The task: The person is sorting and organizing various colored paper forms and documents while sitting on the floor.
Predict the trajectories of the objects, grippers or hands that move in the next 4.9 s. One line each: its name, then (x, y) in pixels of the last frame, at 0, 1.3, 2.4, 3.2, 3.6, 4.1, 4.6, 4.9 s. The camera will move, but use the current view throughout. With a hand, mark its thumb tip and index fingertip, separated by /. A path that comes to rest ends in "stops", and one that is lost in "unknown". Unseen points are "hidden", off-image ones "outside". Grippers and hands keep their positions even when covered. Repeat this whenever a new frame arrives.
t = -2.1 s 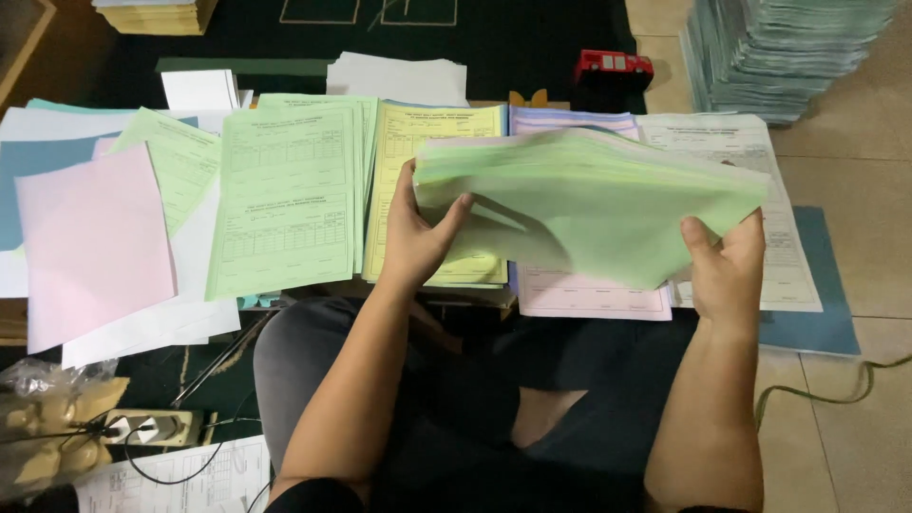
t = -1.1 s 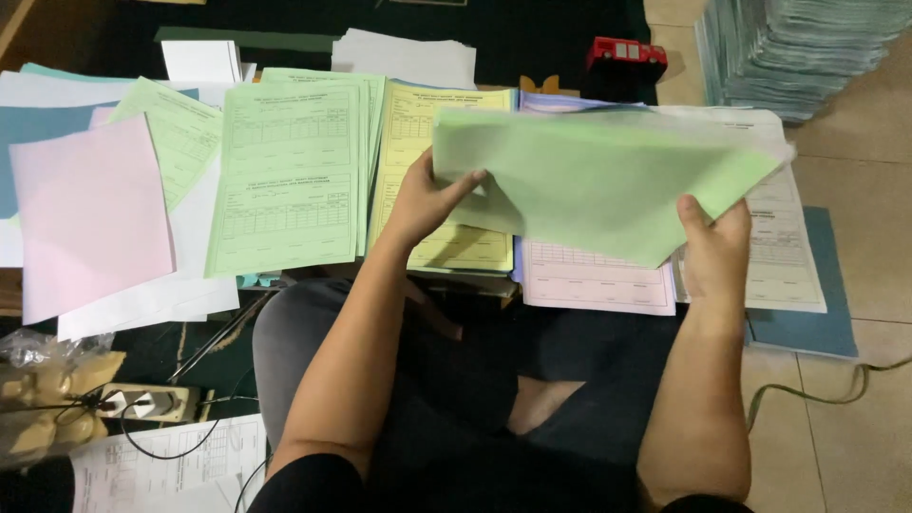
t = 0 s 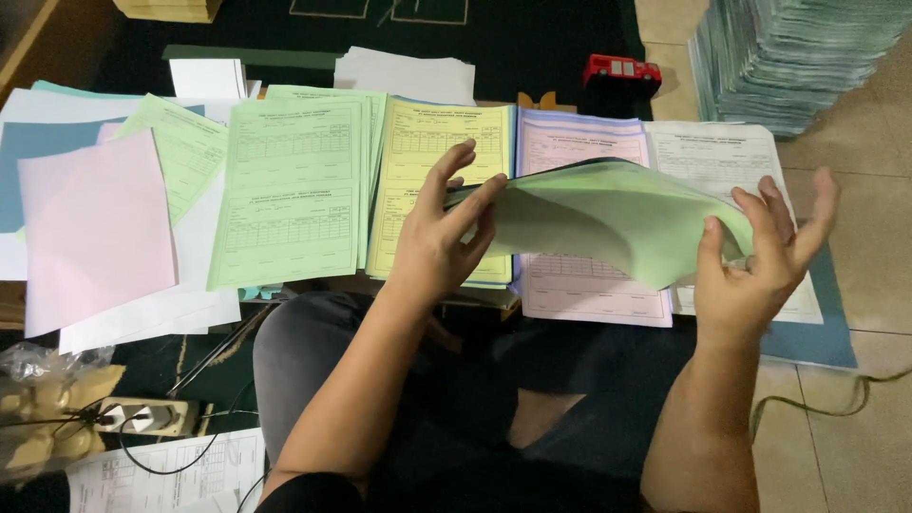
thick stack of collated colored forms: (610, 218) (580, 185) (641, 155) (614, 189) (616, 204) (584, 196) (613, 190) (603, 213)
left hand: (487, 213)/(504, 177) (494, 205)/(505, 180) (504, 217)/(492, 185) (497, 222)/(493, 186) (506, 218)/(484, 181) (494, 214)/(504, 183) (484, 202)/(490, 185) (487, 200)/(460, 164)
right hand: (713, 223)/(733, 196) (641, 226)/(645, 206) (707, 226)/(731, 205) (673, 231)/(683, 221) (711, 238)/(733, 209) (639, 226)/(646, 222) (708, 236)/(726, 212) (699, 224)/(719, 202)

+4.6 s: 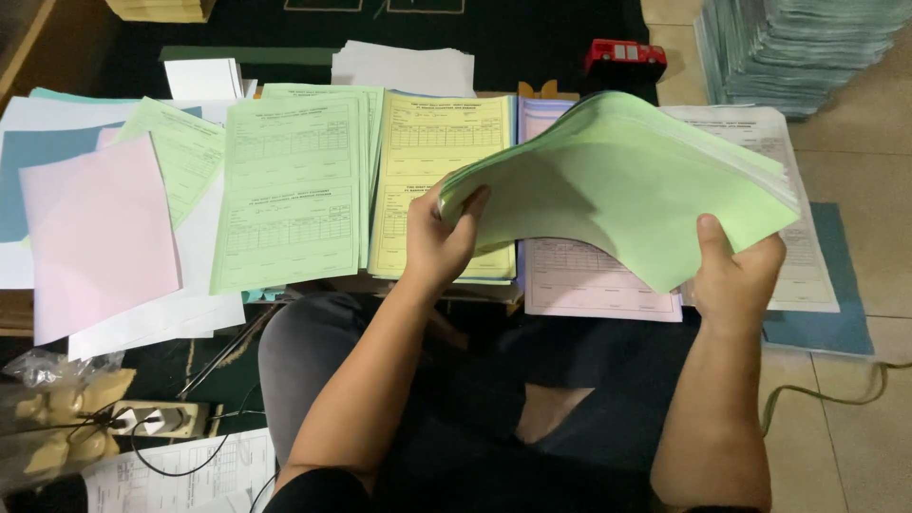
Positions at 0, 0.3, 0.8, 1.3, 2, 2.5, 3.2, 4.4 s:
thick stack of collated colored forms: (616, 182) (606, 206) (629, 150) (614, 211) (656, 174) (709, 172) (730, 151) (702, 189)
left hand: (483, 197)/(488, 180) (487, 196)/(458, 159) (486, 204)/(491, 193) (486, 209)/(474, 177) (552, 217)/(494, 154) (624, 218)/(618, 203) (631, 240)/(654, 175) (631, 210)/(572, 172)
right hand: (716, 227)/(734, 202) (706, 214)/(727, 191) (693, 220)/(703, 217) (733, 215)/(810, 166) (727, 218)/(740, 212) (728, 241)/(750, 216) (684, 240)/(696, 225) (720, 224)/(747, 211)

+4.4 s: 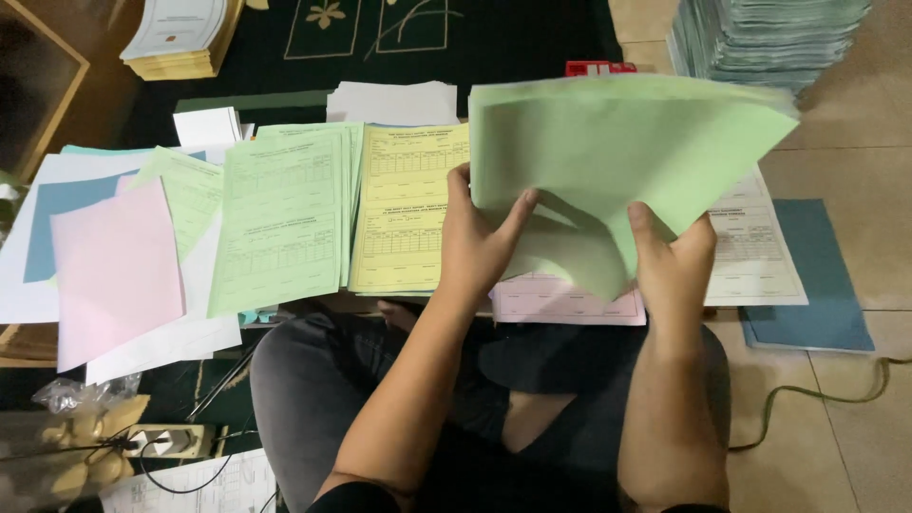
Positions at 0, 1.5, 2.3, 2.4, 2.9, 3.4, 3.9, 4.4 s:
thick stack of collated colored forms: (606, 174) (593, 158) (596, 149) (603, 146) (598, 200) (652, 121) (605, 187) (460, 273)
left hand: (538, 198)/(488, 171) (519, 215)/(483, 186) (513, 216)/(491, 184) (520, 229)/(519, 192) (527, 217)/(494, 175) (529, 217)/(518, 157) (523, 213)/(505, 193) (384, 233)/(395, 206)
right hand: (631, 206)/(658, 192) (620, 213)/(656, 185) (614, 214)/(650, 192) (598, 217)/(618, 204) (638, 228)/(656, 200) (636, 226)/(649, 197) (629, 226)/(655, 194) (522, 316)/(512, 281)

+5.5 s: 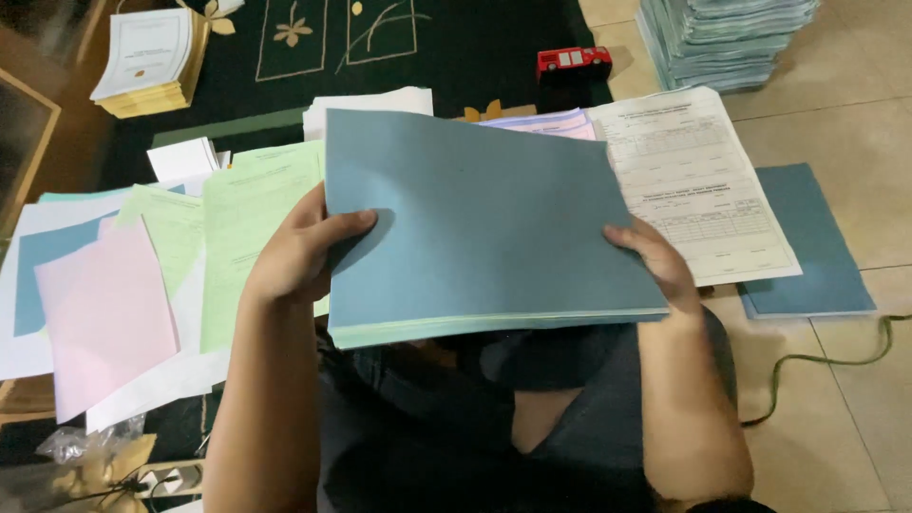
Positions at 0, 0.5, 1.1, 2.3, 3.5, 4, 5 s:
thick stack of collated colored forms: (484, 225) (515, 205) (523, 224) outside (769, 239) (766, 242) (747, 230)
left hand: (368, 219)/(371, 188) (405, 220)/(378, 192) (399, 242)/(395, 221) (761, 321)/(779, 319) (712, 286)/(693, 266) (720, 287)/(685, 282) (737, 287)/(713, 292)
right hand: (605, 228)/(594, 212) (601, 222)/(620, 195) (618, 226)/(625, 191) outside (779, 301)/(782, 300) (782, 301)/(787, 304) (797, 273)/(804, 279)

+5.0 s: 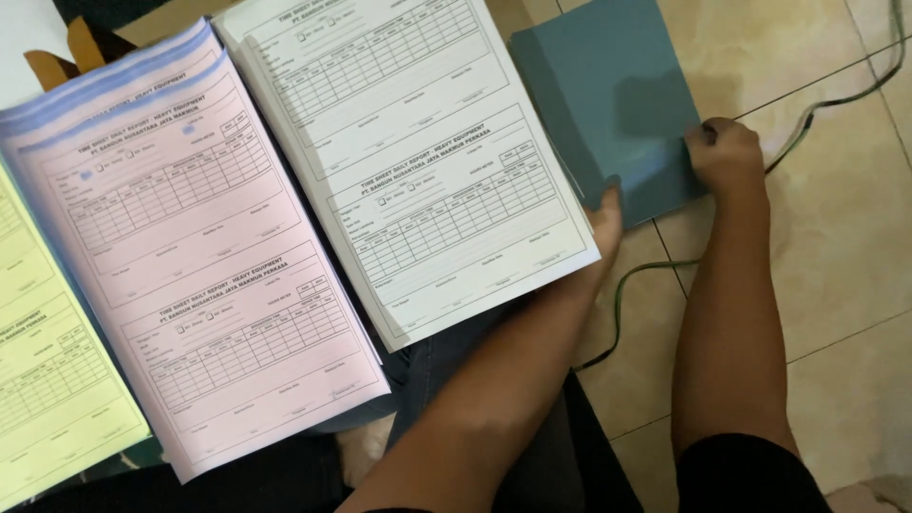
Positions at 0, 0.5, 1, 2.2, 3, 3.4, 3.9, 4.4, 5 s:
thick stack of collated colored forms: (616, 111) (621, 109) (630, 108) (630, 125) (640, 288) stops
blue cover sheet with thin set of forms: hidden hidden hidden (644, 111) (755, 221) (563, 175) (431, 147) (454, 136) (250, 256)
left hand: (611, 188)/(588, 187) (591, 193)/(594, 206) (595, 206)/(580, 185) (617, 181)/(603, 183) (698, 364)/(635, 342) (440, 317)/(421, 299) (424, 315)/(422, 314) (414, 334)/(413, 326) (325, 393)/(304, 375)
right hand: (695, 135)/(706, 135) (708, 163)/(705, 162) (635, 205)/(657, 191) (640, 199)/(638, 206) (753, 306)/(748, 296) (638, 307)/(619, 242) (511, 271)/(454, 227) (559, 224)/(536, 186) (355, 356)/(310, 338)

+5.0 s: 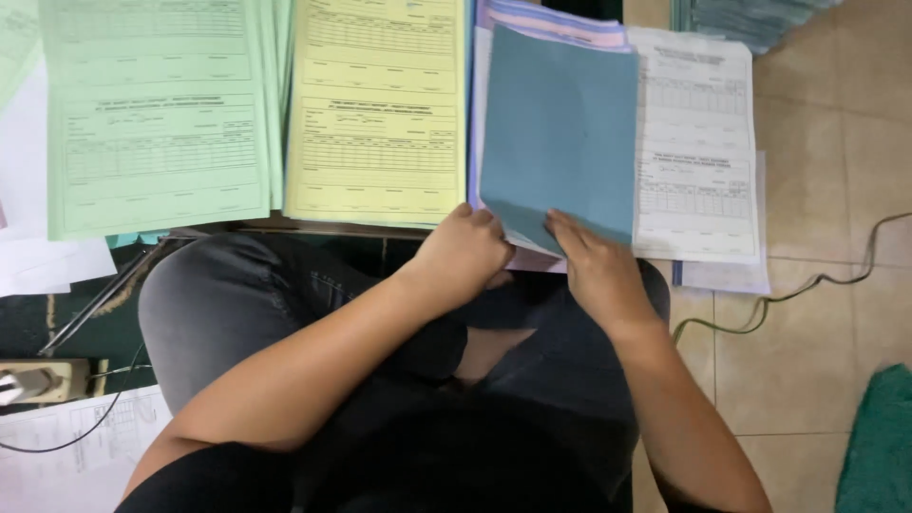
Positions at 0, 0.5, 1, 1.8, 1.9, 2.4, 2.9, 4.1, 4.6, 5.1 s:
blue cover sheet with thin set of forms: (559, 140) (556, 160) (545, 78) (347, 79) (342, 100) (136, 47) (301, 46) (688, 163) (583, 135) (555, 135)
left hand: (498, 274)/(495, 251) (511, 249)/(509, 255) (362, 218)/(354, 174) (312, 167)/(309, 164) (253, 165)/(234, 144) (145, 209)/(139, 204) (329, 215)/(336, 188) (598, 231)/(604, 214) (505, 286)/(508, 254) (533, 241)/(539, 192)
right hand: (577, 241)/(549, 215) (564, 258)/(556, 224) (594, 164)/(596, 133) (406, 185)/(408, 150) (412, 152)/(420, 135) (204, 147)/(195, 137) (441, 95)/(439, 90) (748, 198)/(741, 185) (626, 183)/(613, 199) (583, 225)/(593, 255)

